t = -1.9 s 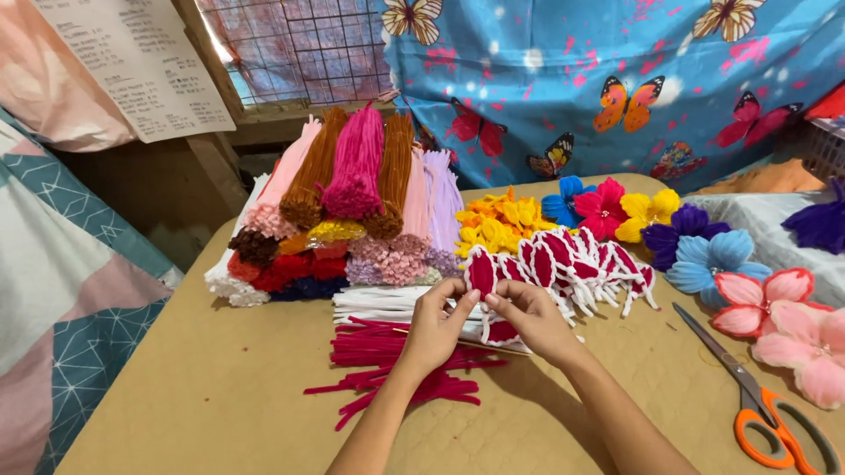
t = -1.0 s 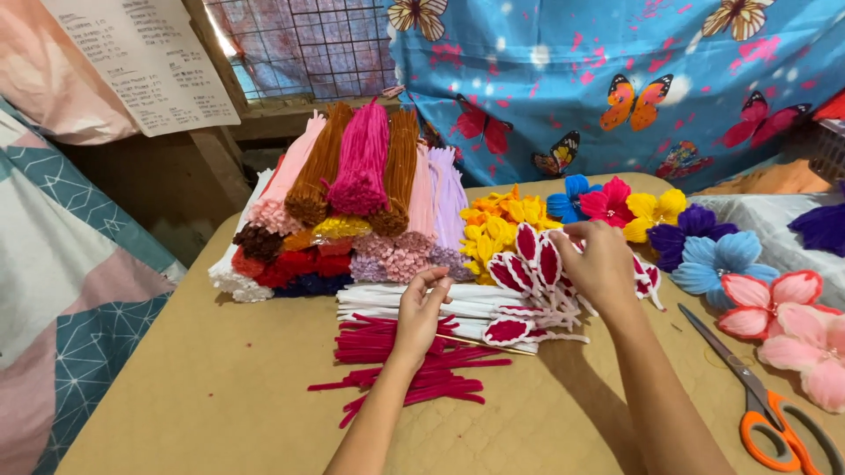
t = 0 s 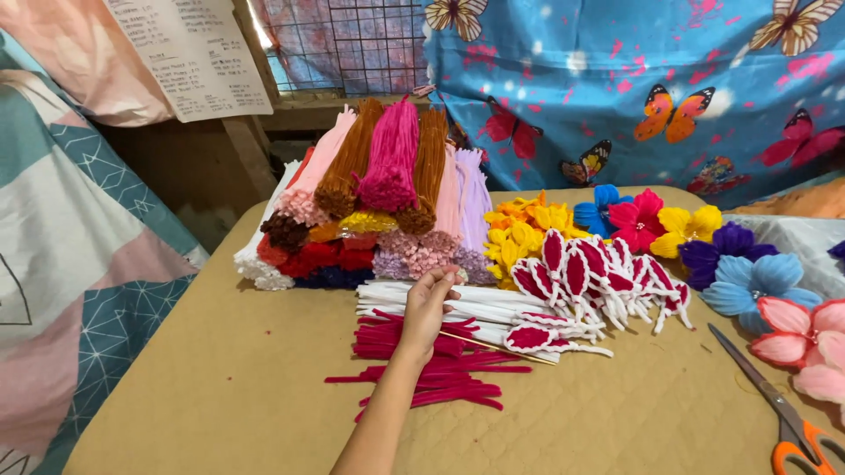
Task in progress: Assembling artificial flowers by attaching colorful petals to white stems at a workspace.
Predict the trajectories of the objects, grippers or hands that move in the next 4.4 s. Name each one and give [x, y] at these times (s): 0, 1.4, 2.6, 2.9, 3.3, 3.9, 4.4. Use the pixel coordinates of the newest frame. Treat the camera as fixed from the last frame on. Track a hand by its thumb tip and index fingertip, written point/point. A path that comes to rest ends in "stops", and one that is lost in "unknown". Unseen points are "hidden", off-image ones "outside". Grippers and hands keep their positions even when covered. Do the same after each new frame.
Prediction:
crimson pipe cleaner: hidden [490, 280] [465, 301] [460, 299] [459, 301] [469, 300] [470, 297]
left hand: [451, 275]/[455, 269] [450, 276]/[443, 263] [433, 269]/[438, 265] [420, 268]/[424, 259] [420, 268]/[423, 263] [429, 268]/[434, 260] [444, 272]/[444, 266]
right hand: [507, 441]/[521, 457] [512, 309]/[513, 297] [489, 334]/[486, 333] [489, 330]/[493, 341] [489, 337]/[488, 342] [507, 333]/[499, 333] [505, 328]/[499, 326]

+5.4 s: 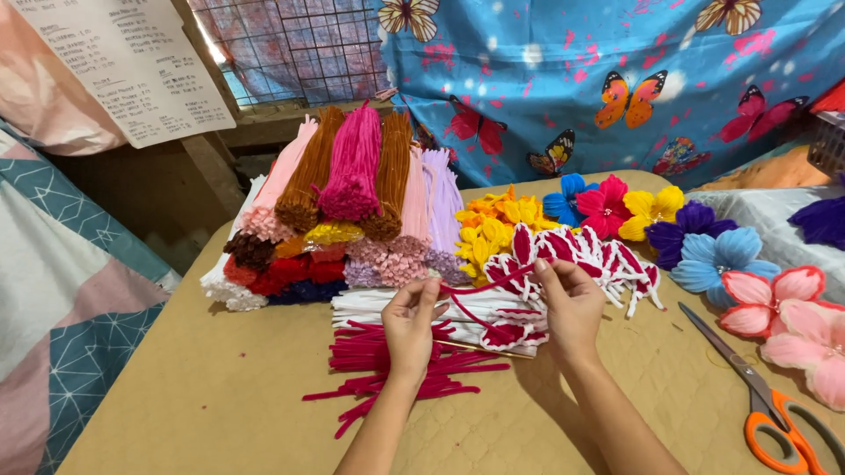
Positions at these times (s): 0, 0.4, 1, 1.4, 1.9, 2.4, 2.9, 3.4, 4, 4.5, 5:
crimson pipe cleaner: [486, 285] [484, 314] [457, 299] [454, 297] [444, 295] [387, 303] [388, 297] [421, 306] [418, 307] [393, 299] [362, 301]
crimson pipe cleaner: hidden hidden hidden hidden hidden hidden [456, 281] [440, 278] [447, 291] [449, 301] [441, 294]
left hand: [434, 282]/[438, 281] [472, 299]/[470, 297] [429, 284]/[434, 283] [423, 282]/[430, 284] [413, 278]/[418, 282] [370, 276]/[376, 278] [415, 275]/[418, 280] [462, 293]/[457, 292] [460, 296]/[451, 293] [427, 280]/[424, 279] [395, 273]/[386, 271]
right hand: [534, 262]/[537, 261] [484, 298]/[484, 289] [467, 318]/[472, 295] [470, 314]/[471, 298] [458, 323]/[462, 308] [443, 377]/[448, 376] [492, 311]/[489, 301] [470, 315]/[469, 302] [471, 325]/[469, 326] [466, 323]/[463, 321] [490, 315]/[485, 307]

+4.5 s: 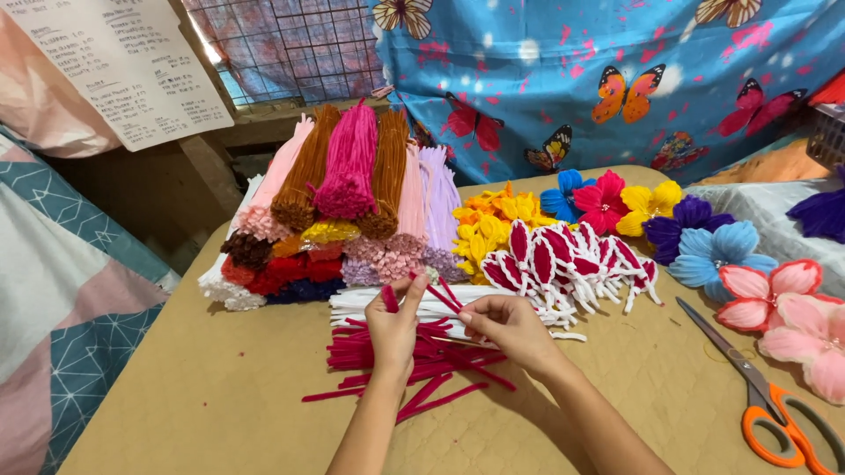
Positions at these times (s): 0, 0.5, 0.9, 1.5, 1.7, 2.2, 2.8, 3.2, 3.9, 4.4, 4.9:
crimson pipe cleaner: [389, 298] [359, 300] [392, 299] [434, 312] [418, 307] [394, 307] [388, 305] [390, 305] [410, 296] [380, 288] [409, 297]
crimson pipe cleaner: [445, 300] [437, 292] [472, 296] [485, 330] [468, 310] [450, 296] [447, 302] [445, 301] [443, 303] [383, 285] hidden
left hand: [423, 278]/[420, 278] [391, 272]/[383, 270] [431, 282]/[423, 283] [484, 308]/[477, 301] [453, 289]/[452, 290] [420, 285]/[421, 295] [415, 283]/[416, 295] [417, 284]/[414, 304] [424, 283]/[439, 288] [399, 276]/[396, 298] [443, 283]/[441, 280]
right hand: [463, 321]/[460, 320] [487, 313]/[481, 305] [521, 277]/[514, 266] [483, 311]/[487, 274] [468, 311]/[472, 296] [461, 316]/[471, 304] [454, 325]/[462, 301] [459, 321]/[462, 316] [443, 338]/[448, 313] [460, 357]/[466, 363] [468, 336]/[469, 331]

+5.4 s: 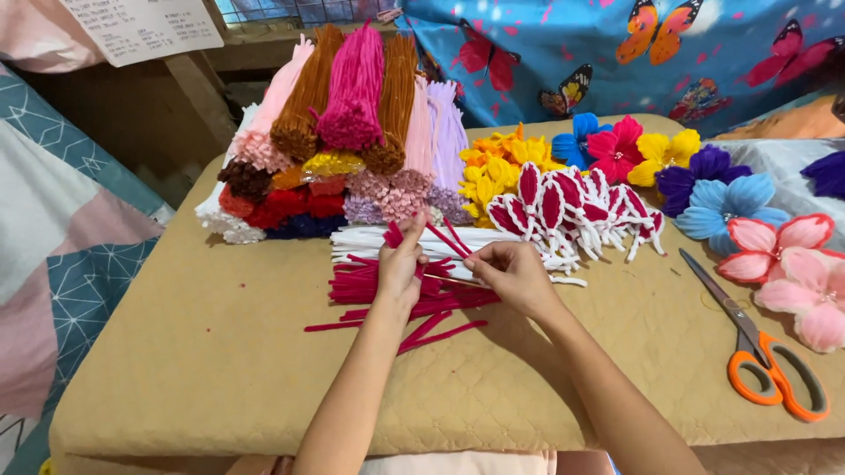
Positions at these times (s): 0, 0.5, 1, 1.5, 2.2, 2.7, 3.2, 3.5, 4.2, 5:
crimson pipe cleaner: [393, 236] [377, 230] [359, 228] [398, 236] [438, 247] [442, 254] [411, 241] [407, 240] [426, 245] [446, 255]
crimson pipe cleaner: [448, 241] [439, 242] [432, 245] [482, 218] [496, 268] [488, 268] [469, 238] [467, 240] [460, 231] [463, 235]
left hand: [427, 213]/[421, 218] [405, 207]/[403, 207] [389, 204]/[385, 206] [427, 215]/[425, 219] [473, 240]/[471, 234] [482, 247]/[480, 239] [440, 224]/[441, 224] [438, 223]/[437, 221] [464, 232]/[458, 232] [484, 246]/[480, 244]
right hand: [469, 267]/[467, 265] [470, 274]/[467, 268] [469, 281]/[468, 281] [538, 214]/[536, 212] [502, 230]/[508, 213] [488, 252]/[482, 245] [479, 254]/[484, 230] [482, 251]/[481, 241] [481, 251]/[476, 244] [489, 247]/[485, 243]

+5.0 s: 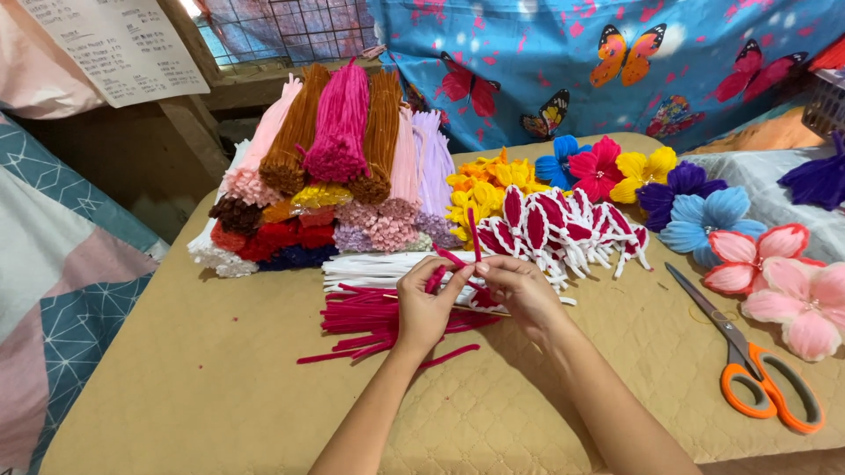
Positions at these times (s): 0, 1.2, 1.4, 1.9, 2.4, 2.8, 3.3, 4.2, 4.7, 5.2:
crimson pipe cleaner: [434, 278] [428, 259] [422, 259] [444, 254] [451, 261] [405, 247] [372, 239] [455, 270] [397, 250] [423, 256]
crimson pipe cleaner: hidden hidden hidden hidden hidden [437, 300] [441, 274] [481, 230] [461, 239] [448, 246]
left hand: [471, 268]/[467, 266] [458, 265]/[449, 258] [452, 259]/[446, 264] [476, 267]/[470, 265] [475, 278]/[469, 275] [433, 248]/[425, 260] [398, 245]/[399, 246] [475, 269]/[470, 269] [423, 250]/[422, 265] [455, 258]/[450, 262]
right hand: [476, 268]/[472, 265] [466, 273]/[464, 274] [463, 274]/[462, 272] [471, 270]/[468, 268] [469, 288]/[465, 287] [443, 308]/[439, 304] [466, 286]/[460, 285] [474, 264]/[471, 263] [474, 265]/[474, 267] [464, 272]/[463, 272]

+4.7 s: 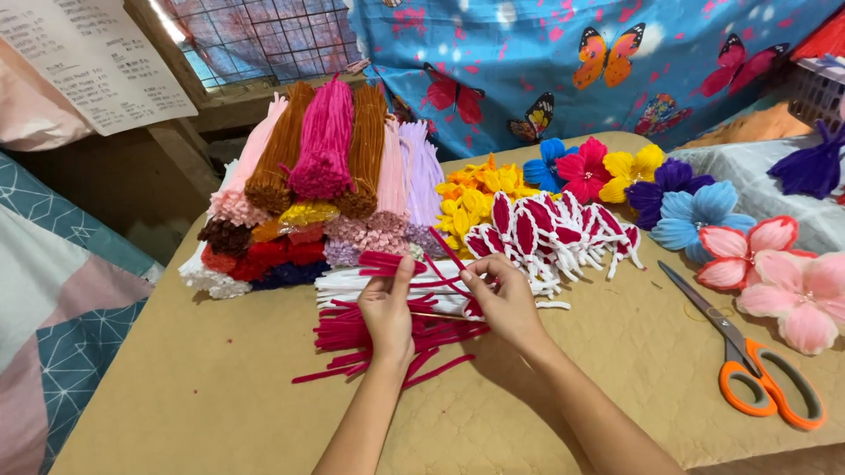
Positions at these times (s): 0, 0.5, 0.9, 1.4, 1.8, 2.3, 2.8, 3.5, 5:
crimson pipe cleaner: [385, 265] [412, 270] [428, 279] [442, 328] [456, 326] [367, 262] [315, 267] [370, 274] [302, 275]
white pipe cleaner: hidden hidden hidden hidden hidden hidden hidden [359, 249] [349, 263]
crimson petal with white edge: hidden hidden hidden hidden hidden [445, 327] [445, 327] [445, 327] [511, 254]
left hand: [411, 264]/[411, 278] [444, 270]/[439, 274] [422, 262]/[417, 258] [460, 342]/[464, 329] [477, 343]/[481, 358] [391, 261]/[409, 259] [330, 251]/[344, 231] [381, 255]/[393, 232] [308, 254]/[312, 232]
right hand: [463, 275]/[463, 277] [453, 284]/[452, 284] [458, 281]/[457, 285] [458, 330]/[466, 326] [462, 310]/[469, 312] [425, 266]/[427, 264] [429, 278]/[429, 271] [432, 288]/[431, 280] [543, 233]/[519, 223]

